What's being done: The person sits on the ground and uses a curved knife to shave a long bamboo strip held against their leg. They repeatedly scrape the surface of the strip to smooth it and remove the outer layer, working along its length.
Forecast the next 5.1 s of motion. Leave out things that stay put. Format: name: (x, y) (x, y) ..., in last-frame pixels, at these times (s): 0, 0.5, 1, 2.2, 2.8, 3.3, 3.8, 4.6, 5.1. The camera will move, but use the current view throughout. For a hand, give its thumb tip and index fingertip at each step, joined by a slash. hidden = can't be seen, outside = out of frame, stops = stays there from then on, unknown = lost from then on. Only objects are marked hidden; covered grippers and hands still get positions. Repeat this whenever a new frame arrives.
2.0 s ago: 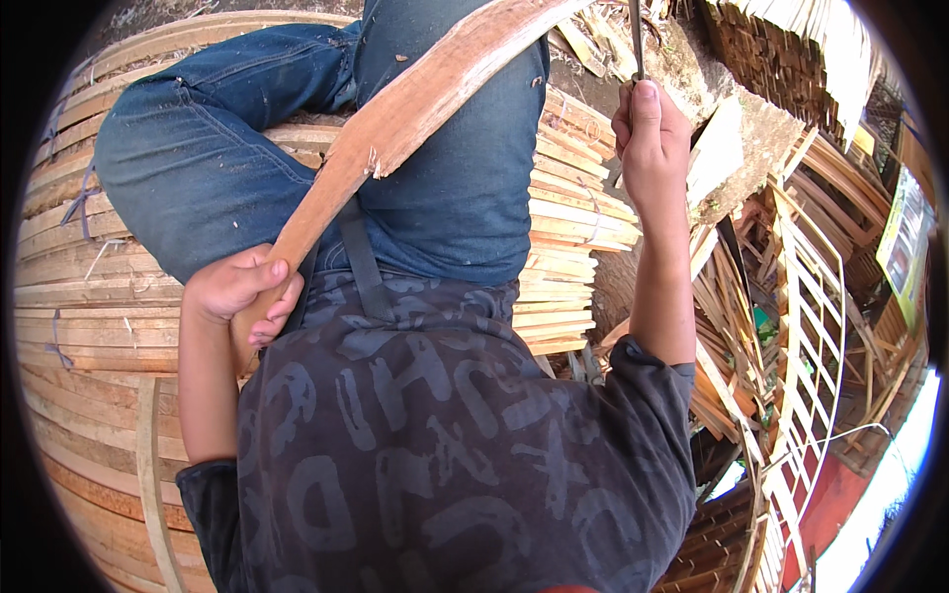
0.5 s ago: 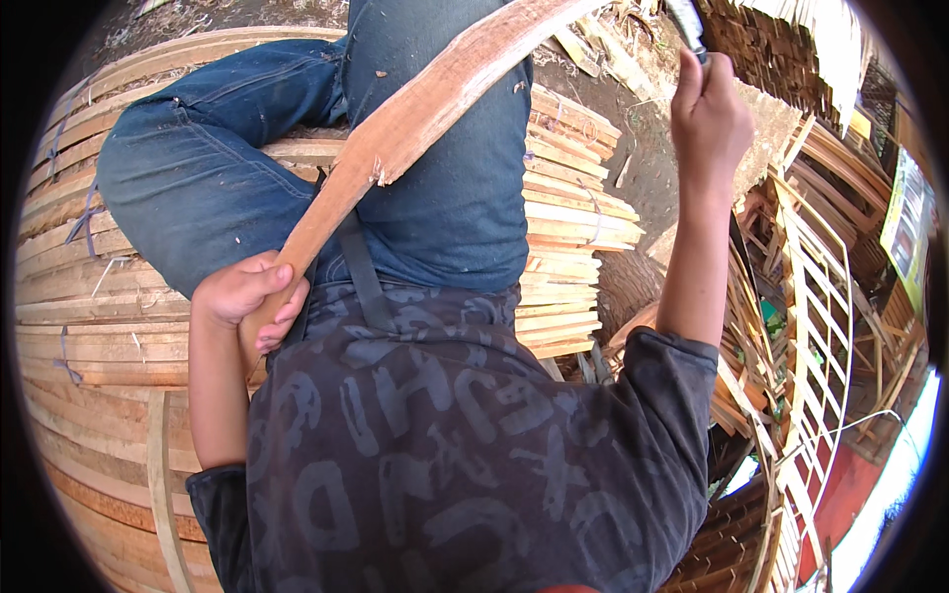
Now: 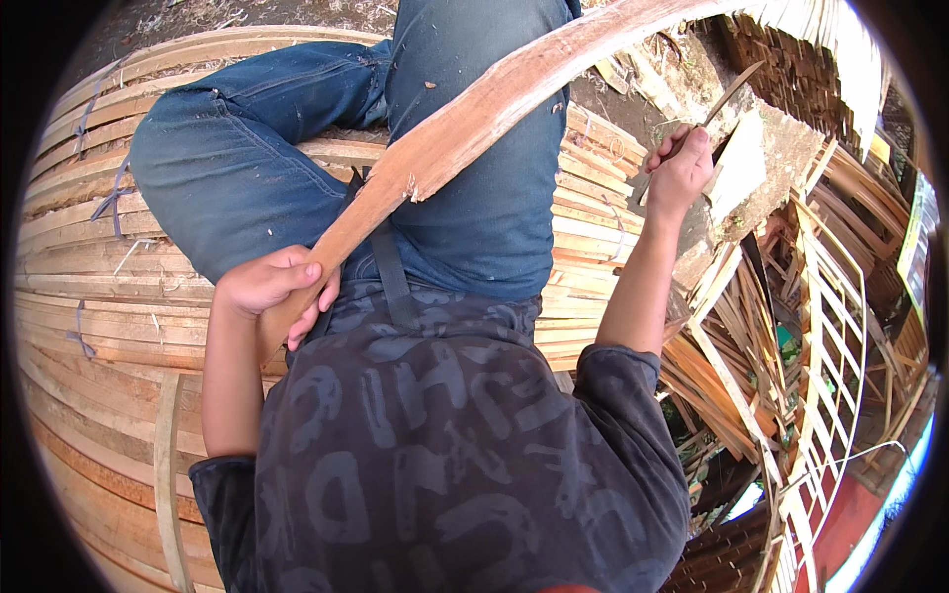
long wooden strip: (463, 126) (427, 120) (401, 128) (391, 120) (398, 121) (404, 122) (417, 114) (425, 108) (428, 103)
curved knife: (719, 107) (535, 94) (497, 121) (493, 93) (511, 67) (594, 57) (667, 74) (651, 44) (592, 16)
left hand: (318, 256)/(307, 306) (285, 253)/(278, 298) (261, 243)/(255, 293) (291, 286)/(260, 293) unknown
right hand: (704, 129)/(673, 141) (541, 140)/(551, 140) (519, 165)/(549, 163) (511, 147)/(538, 155) (548, 113)/(586, 116) (615, 76)/(646, 92) (667, 111)/(668, 128) (652, 58)/(685, 78) (614, 65)/(644, 81)

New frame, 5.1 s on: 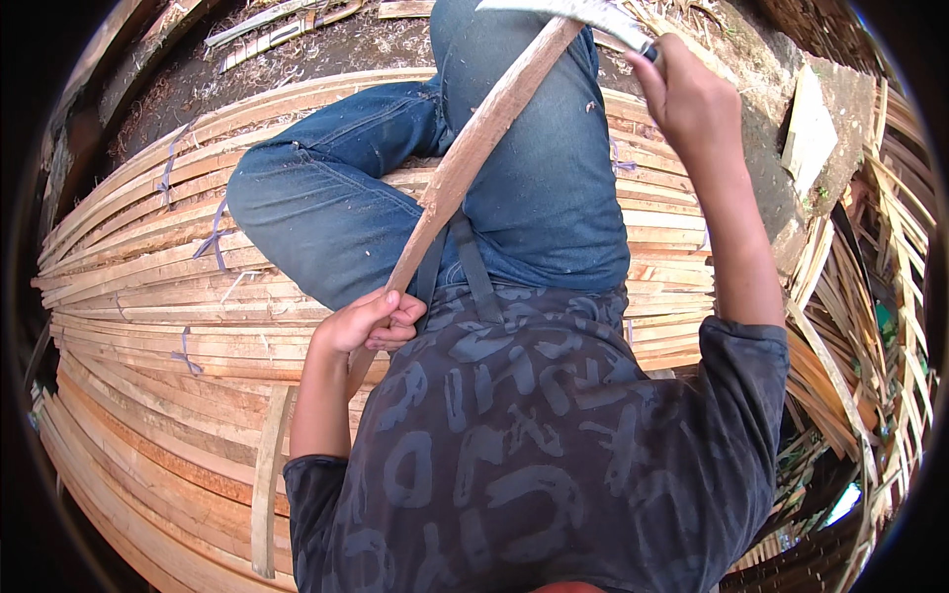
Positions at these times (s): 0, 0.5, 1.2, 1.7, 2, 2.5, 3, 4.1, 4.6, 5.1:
long wooden strip: (486, 126) (517, 126) (540, 140) (570, 169) (515, 99) (532, 151) (546, 142) (602, 133) (582, 133) (597, 126)
curved knife: (601, 15) (725, 25) (885, 109) (606, 93) (604, 136) (634, 131) (655, 110) (808, 108) (698, 98) (734, 85)
left hand: (394, 280)/(382, 316) (393, 285)/(378, 312) (385, 303)/(376, 325) (406, 317)/(382, 328) (383, 283)/(366, 301) (410, 279)/(384, 300) (417, 286)/(388, 317) (409, 291)/(382, 319) (403, 289)/(380, 325) (411, 288)/(390, 328)
right hand: (635, 56)/(669, 63) (701, 36)/(727, 53) (872, 117)/(871, 140) (639, 145)/(677, 136) (639, 188)/(674, 164) (669, 188)/(696, 164) (696, 164)/(722, 142) (806, 165)/(813, 160) (733, 160)/(755, 146) (761, 148)/(784, 137)

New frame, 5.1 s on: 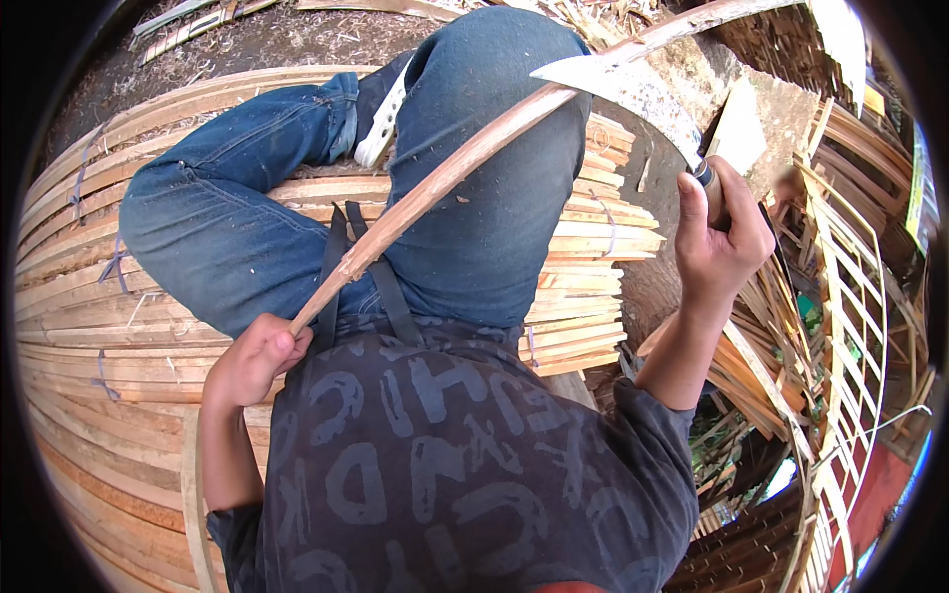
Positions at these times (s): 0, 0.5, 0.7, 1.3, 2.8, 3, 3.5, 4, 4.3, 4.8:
long wooden strip: (486, 142) (509, 155) (492, 157) (503, 158) (532, 173) (521, 154) (477, 118) (471, 152) (472, 144) (457, 146)
curved knife: (652, 101) (786, 143) (619, 120) (674, 101) (744, 124) (727, 106) (502, 170) (531, 189) (558, 167) (567, 153)
left hand: (283, 334)/(275, 365) (294, 339)/(277, 365) (292, 336)/(271, 356) (304, 339)/(285, 358) (315, 324)/(289, 343) (324, 315)/(293, 335) (297, 302)/(276, 318) (323, 292)/(275, 302) (314, 290)/(268, 299) (306, 292)/(266, 298)
right hand: (676, 172)/(705, 160) (765, 201)/(762, 201) (651, 201)/(676, 186) (696, 176)/(719, 169) (720, 165)/(739, 193) (708, 168)/(725, 197) (543, 221)/(587, 198) (558, 237)/(590, 219) (579, 226)/(612, 216) (588, 204)/(631, 201)

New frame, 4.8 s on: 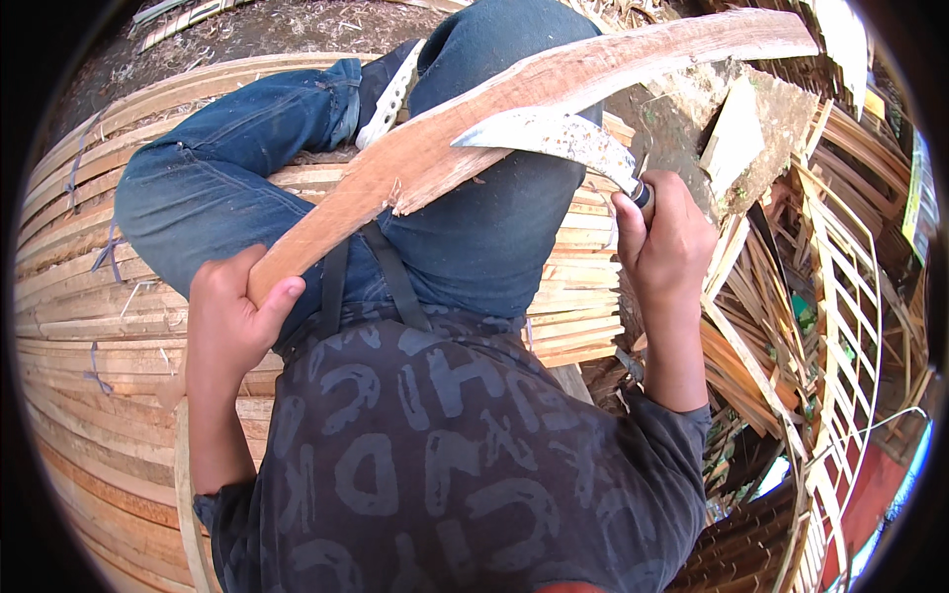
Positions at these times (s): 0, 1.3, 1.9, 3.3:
long wooden strip: (467, 129) (470, 132) (471, 116) (491, 134)
curved knife: (578, 139) (623, 112) (662, 106) (676, 93)
left hand: (307, 274)/(263, 283) (307, 293)/(274, 308) (307, 281)/(273, 305) (322, 288)/(285, 304)
right hand: (599, 191)/(641, 189) (647, 176)/(681, 184) (665, 185)/(692, 192) (699, 153)/(724, 181)

